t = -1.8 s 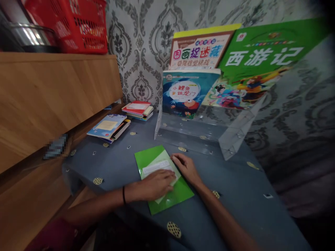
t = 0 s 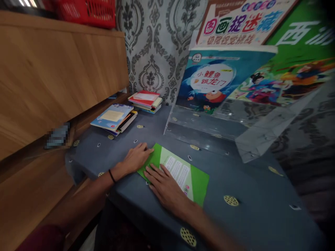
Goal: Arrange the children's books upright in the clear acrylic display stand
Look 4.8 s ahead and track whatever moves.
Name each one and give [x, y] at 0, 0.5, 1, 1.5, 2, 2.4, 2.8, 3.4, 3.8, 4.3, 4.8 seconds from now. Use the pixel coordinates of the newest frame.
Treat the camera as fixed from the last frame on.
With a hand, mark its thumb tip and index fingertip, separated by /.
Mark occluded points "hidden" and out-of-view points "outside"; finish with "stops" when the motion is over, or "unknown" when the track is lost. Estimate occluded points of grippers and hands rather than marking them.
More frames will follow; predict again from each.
green hidden-picture puzzle book: [175, 177] [175, 172] [176, 173] [177, 182] [177, 178] [184, 179] [184, 180] [196, 184] [185, 165] [179, 181] [174, 178]
left hand: [148, 155]/[154, 151] [156, 145]/[158, 143] [156, 145]/[159, 144] [155, 145]/[157, 146] [156, 146]/[157, 145] [176, 204]/[183, 180] [174, 206]/[182, 183] [179, 175]/[171, 181] [170, 142]/[167, 145] [160, 153]/[153, 158] [158, 149]/[162, 146]
right hand: [149, 185]/[141, 174] [152, 182]/[141, 172] [145, 182]/[135, 170] [172, 170]/[169, 157] [196, 179]/[193, 165] [204, 220]/[194, 198] [206, 236]/[193, 215] [210, 197]/[206, 184] [201, 174]/[194, 165] [193, 182]/[194, 182] [177, 185]/[172, 180]

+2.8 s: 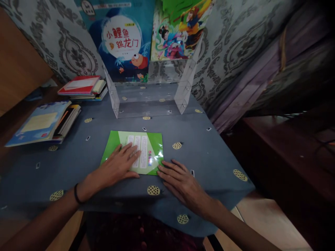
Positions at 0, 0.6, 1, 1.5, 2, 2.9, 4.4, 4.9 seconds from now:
green hidden-picture puzzle book: [134, 152] [136, 150] [120, 140] [130, 154] [130, 153] [131, 154] [131, 152] [131, 151]
left hand: [139, 176]/[141, 154] [127, 151]/[125, 159] [100, 125]/[107, 129] [111, 140]/[108, 147] [112, 136]/[116, 131] [121, 166]/[118, 162] [136, 127]/[144, 124] [135, 128]/[142, 123]
right hand: [165, 181]/[152, 174] [159, 153]/[156, 145] [143, 140]/[141, 135] [141, 149]/[147, 149] [135, 158]/[131, 156] [114, 155]/[107, 135] [144, 135]/[143, 126] [150, 146]/[144, 141]

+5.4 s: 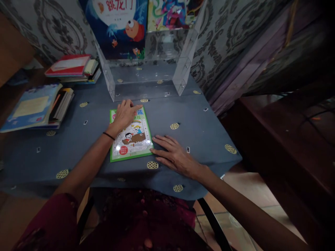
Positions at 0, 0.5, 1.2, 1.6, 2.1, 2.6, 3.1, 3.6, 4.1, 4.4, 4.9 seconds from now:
green hidden-picture puzzle book: [130, 133] [131, 133] [130, 134] [129, 134] [129, 120] [123, 111] [108, 17] outside outside outside [115, 9]
left hand: [134, 110]/[141, 106] [134, 110]/[140, 107] [114, 115]/[114, 107] [114, 124]/[110, 113] [105, 107]/[110, 100] [94, 109]/[102, 111] [68, 18]/[77, 39] outside outside outside/[81, 7] [84, 1]/[90, 11]
right hand: [156, 159]/[149, 153] [122, 172]/[120, 158] [146, 137]/[144, 130] [140, 133]/[138, 123] [146, 107]/[141, 108] [146, 110]/[149, 122] [143, 24]/[148, 44] outside outside/[141, 2] [142, 1]/[140, 18] [143, 5]/[144, 21]

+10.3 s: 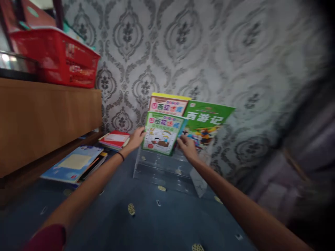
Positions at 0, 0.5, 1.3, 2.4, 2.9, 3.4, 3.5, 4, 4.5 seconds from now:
teal little carp storybook: hidden [187, 138] [197, 140] [199, 144] [197, 143] [202, 142] stops
right hand: [177, 137]/[179, 143] [196, 142]/[199, 147] [214, 146]/[213, 147] [215, 151]/[217, 148] [208, 150]/[216, 148] unknown

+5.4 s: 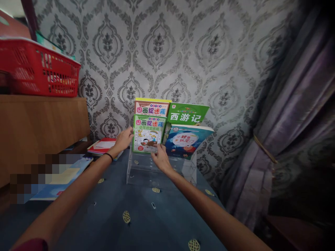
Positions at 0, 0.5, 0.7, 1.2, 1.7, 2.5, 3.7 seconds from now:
light blue book with a cream panel: [62, 176] [62, 176] [62, 176] [62, 176] [62, 176] [58, 177] [102, 230]
left hand: [132, 135]/[133, 134] [132, 136]/[134, 134] [132, 135]/[133, 134] [132, 138]/[133, 136] [131, 140]/[132, 139] [75, 188]/[68, 177] outside
right hand: [152, 153]/[152, 146] [154, 154]/[152, 147] [154, 155]/[152, 147] [154, 156]/[152, 148] [155, 157]/[152, 150] [149, 215]/[144, 213] [150, 217]/[146, 216]

